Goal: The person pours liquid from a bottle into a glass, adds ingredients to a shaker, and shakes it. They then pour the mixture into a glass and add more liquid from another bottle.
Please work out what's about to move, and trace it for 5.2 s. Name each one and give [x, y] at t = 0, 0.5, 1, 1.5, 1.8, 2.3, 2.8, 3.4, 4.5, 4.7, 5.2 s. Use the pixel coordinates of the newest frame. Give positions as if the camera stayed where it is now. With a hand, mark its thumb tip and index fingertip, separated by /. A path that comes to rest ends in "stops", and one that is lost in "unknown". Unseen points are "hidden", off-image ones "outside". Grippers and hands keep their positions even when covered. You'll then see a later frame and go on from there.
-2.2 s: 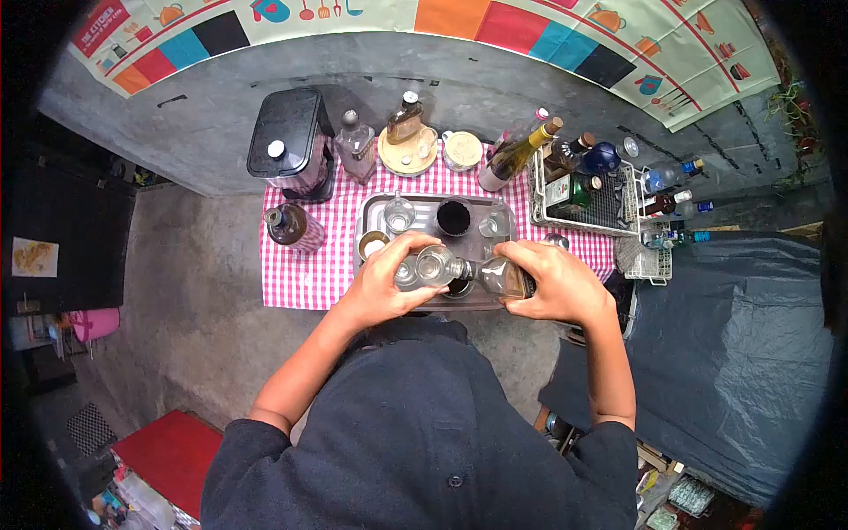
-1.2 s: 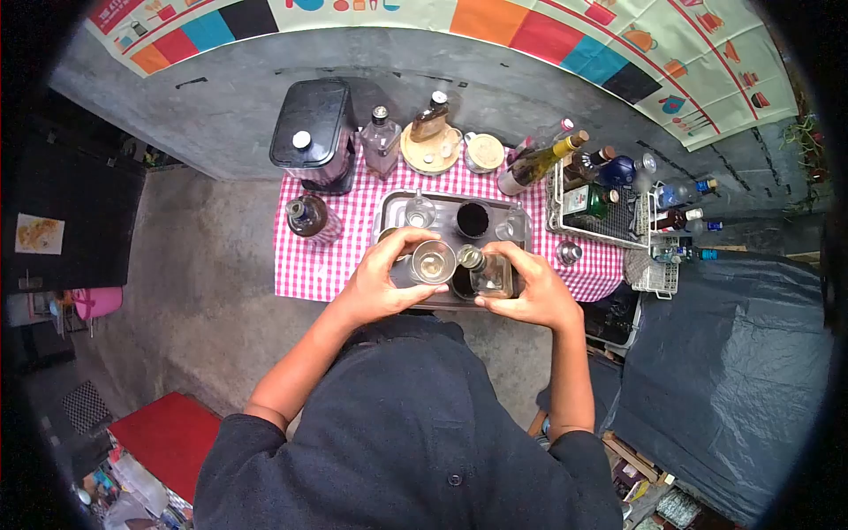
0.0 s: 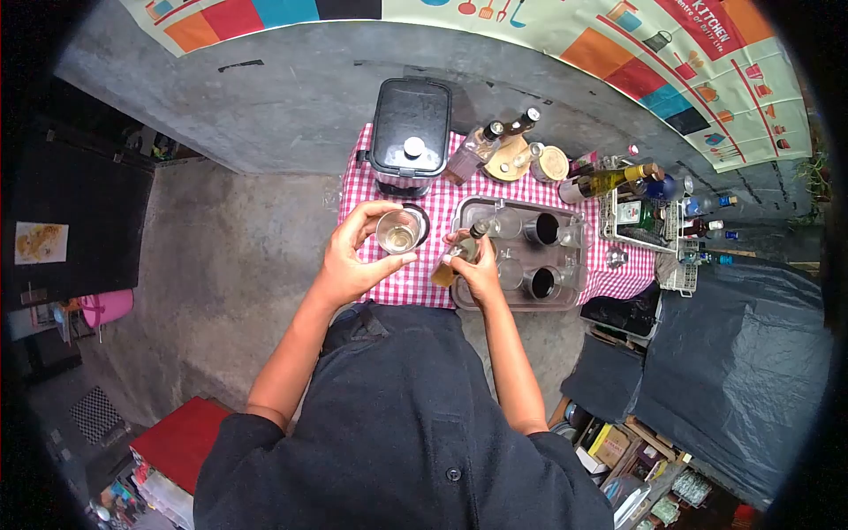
clear shot glass: [398, 232] [377, 246] [394, 250] [441, 255] [489, 271] [482, 267] [483, 256] [477, 277] [392, 260] stops
small flat glass bottle of amber liquor: [457, 258] [436, 257] [430, 259] stops
left hand: [408, 258]/[396, 209] [390, 271]/[379, 222] [402, 274]/[395, 226] [447, 278]/[443, 232] [493, 294]/[489, 254] [498, 276]/[478, 257] [493, 263]/[465, 259] [489, 292]/[471, 261] [398, 272]/[385, 243] [394, 274]/[381, 242] [373, 293]/[371, 291]
right hand: [446, 259]/[458, 233] [419, 268]/[433, 238] [419, 270]/[432, 237] [459, 286]/[470, 244] [510, 290]/[525, 252] [506, 293]/[513, 256] [507, 293]/[511, 256] [506, 293]/[512, 250] [510, 281]/[537, 257] [532, 288]/[550, 270] [605, 283]/[619, 275]

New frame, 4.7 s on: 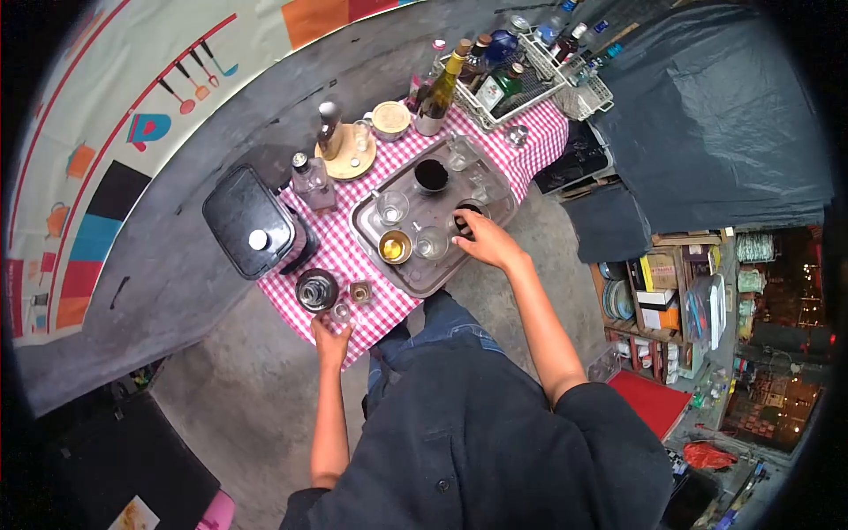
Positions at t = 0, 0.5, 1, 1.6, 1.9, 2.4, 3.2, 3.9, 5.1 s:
steel cocktail shaker cup: [395, 246] [395, 246] [395, 246] [395, 246] [394, 249] [392, 246] [411, 238] [514, 199] [512, 182]
domed steel cocktail shaker lid: [517, 135] [517, 135] [515, 137] [530, 145] [539, 162] [507, 177] [499, 190] [558, 170] [549, 149]
left hand: [351, 323]/[321, 309] [356, 344]/[353, 344] [431, 317]/[427, 321] [418, 284]/[391, 285] [413, 265]/[371, 253] [406, 257]/[378, 236] [440, 250]/[381, 225] [533, 216]/[505, 163] [538, 199]/[487, 128]
right hand: [455, 240]/[457, 211] [523, 167]/[529, 149] [516, 155]/[506, 126] [525, 155]/[527, 136] [531, 173]/[536, 152] [502, 196]/[507, 162] [500, 210]/[491, 169] [553, 201]/[540, 142] [535, 197]/[526, 121]

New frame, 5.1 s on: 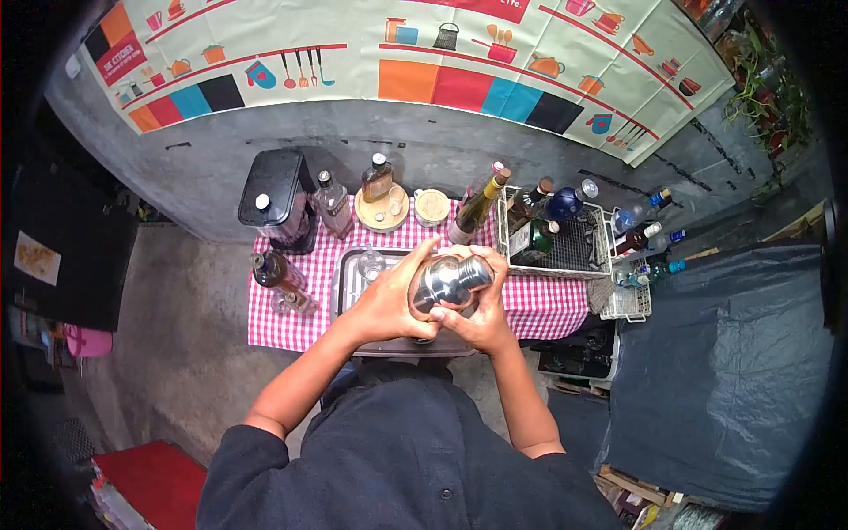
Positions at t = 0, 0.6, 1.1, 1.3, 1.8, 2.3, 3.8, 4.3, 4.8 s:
steel cocktail shaker cup: [424, 294] [358, 288] [367, 308] [398, 299] [415, 309] [397, 317] [407, 279] [398, 288] [383, 296]
domed steel cocktail shaker lid: [454, 280] [395, 274] [405, 300] [440, 281] [454, 296] [435, 305] [455, 263] [411, 278] [415, 293]
left hand: [434, 323]/[432, 237] [380, 341]/[374, 241] [376, 354]/[406, 289] [414, 341]/[425, 268] [424, 346]/[444, 282] [393, 359]/[431, 295] [418, 308]/[401, 250] [401, 307]/[400, 258] [374, 319]/[375, 270]
right hand: [427, 317]/[467, 250] [361, 305]/[386, 243] [369, 342]/[381, 266] [411, 319]/[422, 254] [427, 338]/[437, 266] [421, 331]/[404, 279] [438, 274]/[473, 248] [382, 303]/[403, 263] [418, 293]/[436, 281]

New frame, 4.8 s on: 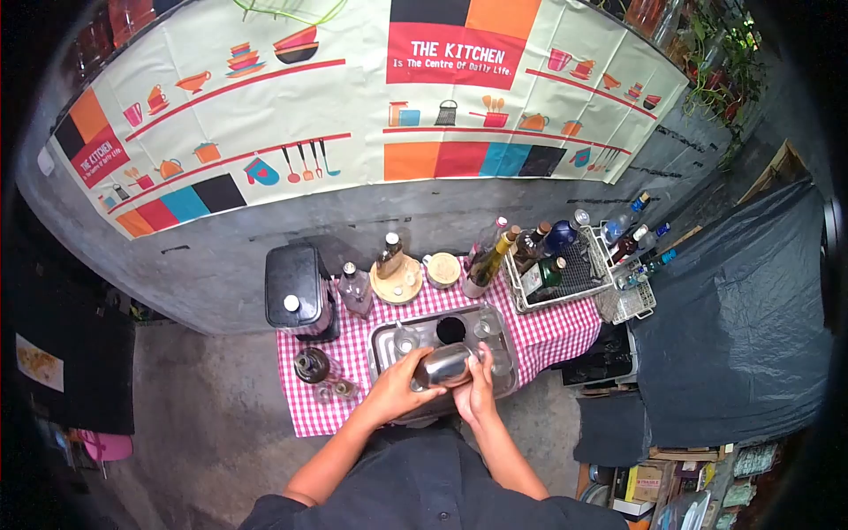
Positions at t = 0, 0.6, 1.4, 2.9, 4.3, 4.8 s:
steel cocktail shaker cup: [440, 368] [397, 388] [414, 392] [527, 362] [416, 387] [402, 381]
domed steel cocktail shaker lid: [469, 359] [425, 380] [443, 383] [554, 346] [437, 379] [441, 368]
left hand: [443, 392]/[431, 349] [403, 410]/[389, 369] [418, 418]/[406, 374] [533, 382]/[526, 346] [426, 406]/[416, 361] [405, 405]/[396, 363]
right hand: [471, 358]/[479, 342] [430, 376]/[432, 362] [449, 381]/[450, 366] [556, 346]/[555, 331] [409, 411]/[424, 381] [436, 372]/[461, 348]

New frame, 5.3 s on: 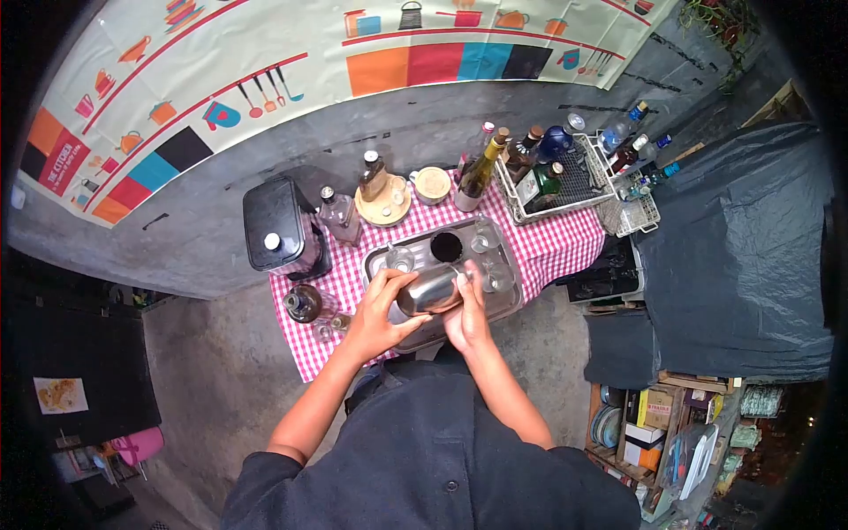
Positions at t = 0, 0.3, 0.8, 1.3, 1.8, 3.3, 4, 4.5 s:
steel cocktail shaker cup: [423, 294] [453, 282] [482, 271] [460, 275] [424, 297] [499, 285] [434, 288] [405, 304]
domed steel cocktail shaker lid: [456, 278] [494, 263] [504, 256] [476, 265] [448, 278] [516, 266] [475, 260] [435, 291]
left hand: [428, 322]/[416, 275] [453, 308]/[440, 266] [498, 295]/[486, 252] [457, 298]/[439, 255] [436, 326]/[421, 273] [521, 307]/[504, 262] [435, 320]/[419, 273] [409, 334]/[393, 288]
right hand: [463, 276]/[467, 261] [479, 275]/[507, 247] [509, 254]/[496, 245] [458, 299]/[487, 255] [458, 274]/[445, 263] [519, 264]/[503, 253] [454, 282]/[486, 240] [407, 316]/[440, 273]

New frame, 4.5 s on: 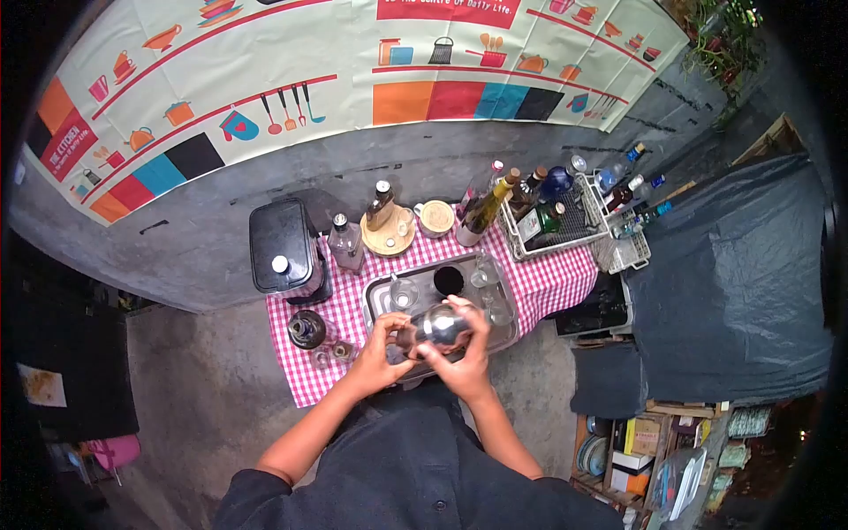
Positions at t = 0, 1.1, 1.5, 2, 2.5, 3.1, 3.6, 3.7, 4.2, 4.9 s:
steel cocktail shaker cup: [419, 337] [479, 315] [507, 316] [478, 315] [454, 318] [446, 340] [482, 334] [490, 320] [518, 317] [447, 346]
domed steel cocktail shaker lid: [449, 325] [515, 293] [535, 297] [507, 289] [483, 300] [464, 326] [492, 327] [511, 310] [545, 293] [472, 332]
left hand: [419, 365]/[405, 320] [468, 342]/[461, 304] [512, 337]/[506, 302] [479, 339]/[464, 304] [446, 351]/[435, 312] [458, 359]/[446, 320] [476, 347]/[473, 304] [485, 345]/[477, 304] [519, 344]/[509, 299] [457, 369]/[444, 316]
right hand: [422, 349]/[459, 309] [500, 310]/[529, 275] [536, 297]/[528, 285] [503, 298]/[512, 269] [463, 325]/[495, 281] [474, 318]/[457, 311] [478, 353]/[497, 325] [498, 331]/[532, 294] [536, 307]/[551, 274] [480, 348]/[478, 306]

